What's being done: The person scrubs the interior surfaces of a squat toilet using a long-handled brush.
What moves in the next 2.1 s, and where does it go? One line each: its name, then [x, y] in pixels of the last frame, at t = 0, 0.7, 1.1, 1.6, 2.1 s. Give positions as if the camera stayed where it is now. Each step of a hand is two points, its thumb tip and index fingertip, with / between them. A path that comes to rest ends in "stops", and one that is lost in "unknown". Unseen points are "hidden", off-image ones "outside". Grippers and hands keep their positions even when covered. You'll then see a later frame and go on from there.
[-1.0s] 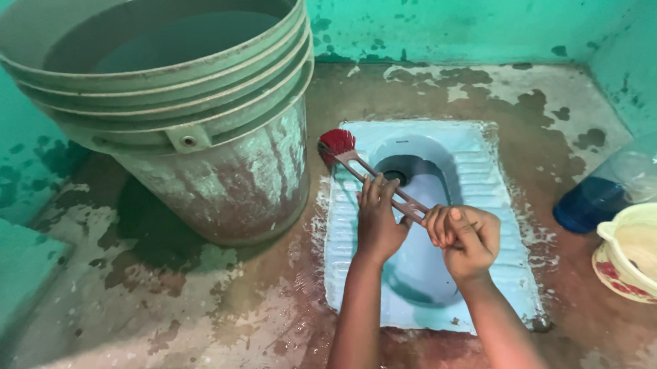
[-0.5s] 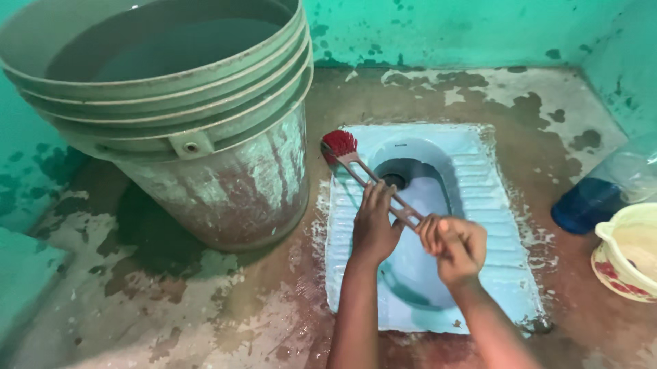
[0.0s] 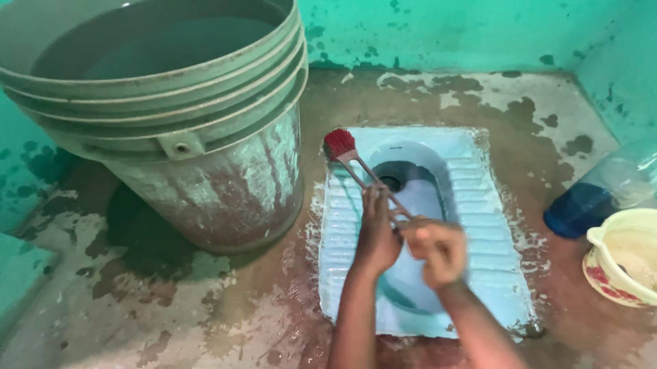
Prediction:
long-handled toilet brush with red bristles: [376, 187] [368, 183] [371, 183] [452, 192] [467, 197]
left hand: [394, 221]/[380, 186] [363, 205]/[385, 219] [380, 205]/[377, 211] [432, 223]/[413, 220] [415, 213]/[409, 235]
right hand: [422, 225]/[417, 247] [378, 213]/[378, 201] [380, 211]/[373, 211] [449, 223]/[449, 211] [471, 233]/[468, 224]

